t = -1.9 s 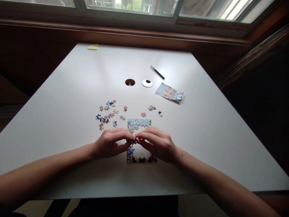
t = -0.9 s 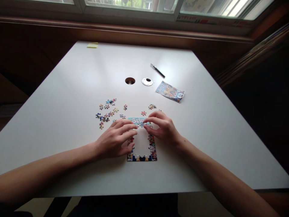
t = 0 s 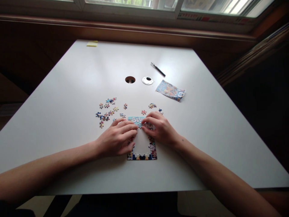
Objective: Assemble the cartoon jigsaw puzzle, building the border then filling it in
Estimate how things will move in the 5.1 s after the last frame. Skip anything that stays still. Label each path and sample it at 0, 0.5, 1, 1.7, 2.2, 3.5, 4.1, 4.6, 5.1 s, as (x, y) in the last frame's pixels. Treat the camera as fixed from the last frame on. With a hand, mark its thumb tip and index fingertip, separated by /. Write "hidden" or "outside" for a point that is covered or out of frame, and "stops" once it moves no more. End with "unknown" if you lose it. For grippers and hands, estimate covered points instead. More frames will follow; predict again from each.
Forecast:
left hand: (132, 141)/(137, 136) (132, 142)/(137, 137) (132, 142)/(137, 137) (132, 142)/(134, 137) (129, 135)/(131, 137) (111, 118)/(118, 115) (111, 115)/(117, 113) (110, 115)/(116, 111) (109, 113)/(111, 114)
right hand: (144, 126)/(142, 125) (144, 125)/(142, 124) (148, 124)/(141, 125) (164, 109)/(161, 107) (162, 111)/(161, 110) (164, 111)/(159, 111) stops

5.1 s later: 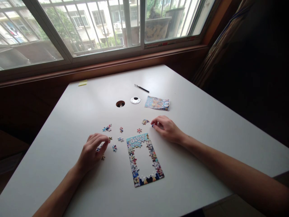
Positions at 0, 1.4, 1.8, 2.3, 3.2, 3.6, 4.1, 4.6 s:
left hand: (107, 143)/(109, 142) (109, 143)/(113, 143) (109, 143)/(113, 141) (106, 142)/(108, 138) (103, 138)/(104, 138) (102, 136)/(103, 135) (98, 138)/(100, 136) (99, 138)/(99, 137)

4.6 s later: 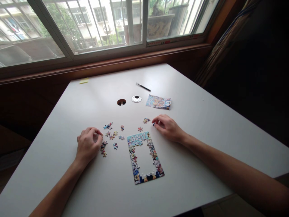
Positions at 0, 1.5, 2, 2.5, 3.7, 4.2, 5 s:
left hand: (100, 135)/(100, 135) (119, 146)/(124, 130) (118, 143)/(122, 129) (114, 145)/(113, 145) (105, 154)/(104, 155) (117, 150)/(121, 151) (117, 151)/(124, 148)

